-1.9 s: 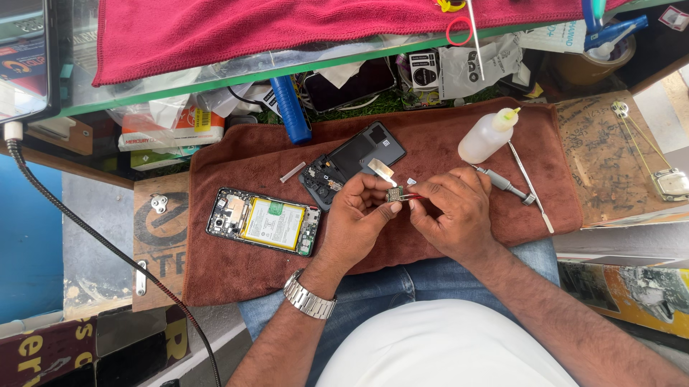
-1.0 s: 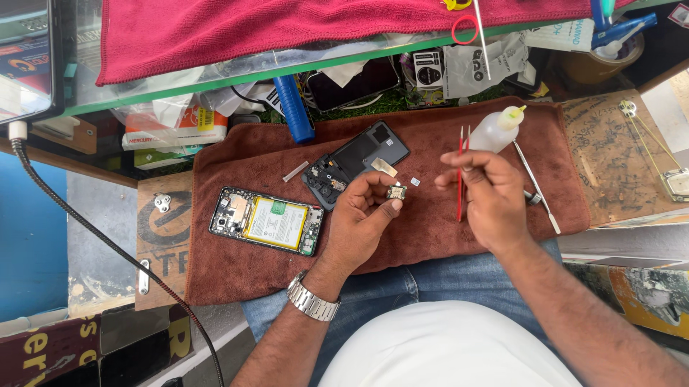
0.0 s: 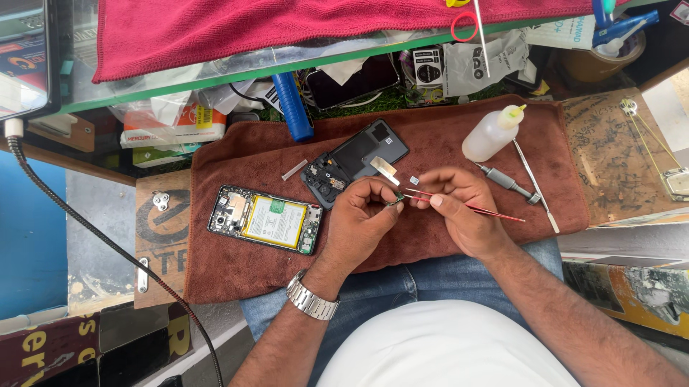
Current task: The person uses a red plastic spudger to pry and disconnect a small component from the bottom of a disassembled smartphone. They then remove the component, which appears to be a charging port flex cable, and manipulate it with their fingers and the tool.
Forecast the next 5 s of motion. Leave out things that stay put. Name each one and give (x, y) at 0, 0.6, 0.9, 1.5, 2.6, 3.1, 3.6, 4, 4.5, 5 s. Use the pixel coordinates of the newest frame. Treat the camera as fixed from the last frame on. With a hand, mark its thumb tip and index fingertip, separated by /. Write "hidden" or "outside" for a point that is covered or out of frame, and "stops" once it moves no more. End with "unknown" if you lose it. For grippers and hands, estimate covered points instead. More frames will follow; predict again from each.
red tweezers: (466, 206) (476, 182) (469, 187) (421, 162) stops
small circuit board: (396, 200) (398, 188) (397, 186) (386, 182) (375, 189) (382, 184) (389, 185) stops
silver metal plate with white strip: (384, 168) (384, 168) (384, 168) (384, 168) hidden (404, 174) (399, 176) stops
left hand: (399, 207)/(392, 200) (399, 196)/(401, 181) (397, 193)/(399, 177) (380, 186)/(389, 170) (377, 197)/(377, 175) (381, 190)/(387, 172) (391, 191)/(390, 178) stops
right hand: (436, 199)/(424, 182) (446, 186)/(438, 176) (434, 186)/(433, 180) (470, 179)/(475, 166) (383, 178)/(385, 155) (415, 183)/(407, 177) (413, 181)/(408, 169) (414, 181)/(409, 170) (407, 187)/(407, 175) (404, 189)/(408, 183)

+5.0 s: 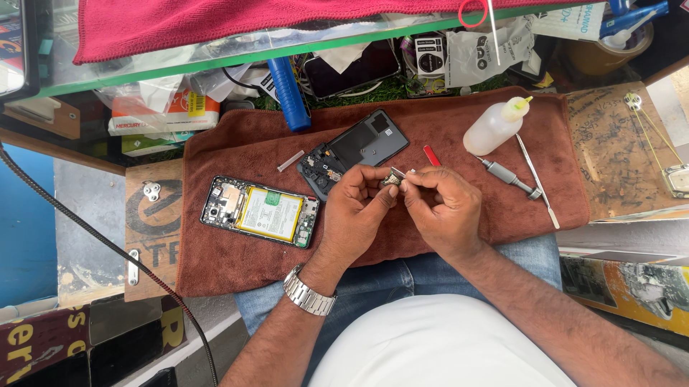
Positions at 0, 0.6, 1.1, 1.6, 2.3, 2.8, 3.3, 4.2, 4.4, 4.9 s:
small circuit board: (391, 181) (391, 182) (394, 183) (395, 183) (397, 180) (396, 183) (394, 189) (390, 202) stops
silver metal plate with white strip: (397, 173) (395, 178) (396, 182) hidden hidden (423, 181) (416, 160) (410, 171) stops
tiny white square part: (412, 171) (412, 171) (412, 171) (412, 171) (412, 171) (412, 171) (412, 171) (393, 182) stops
right hand: (405, 184)/(409, 178) (398, 186)/(405, 182) (398, 188)/(405, 190) (398, 189)/(403, 193) (406, 187)/(415, 186) (406, 181)/(403, 177) (419, 165)/(413, 172) (412, 183)/(415, 169) (407, 185)/(408, 174) (407, 186)/(401, 182)

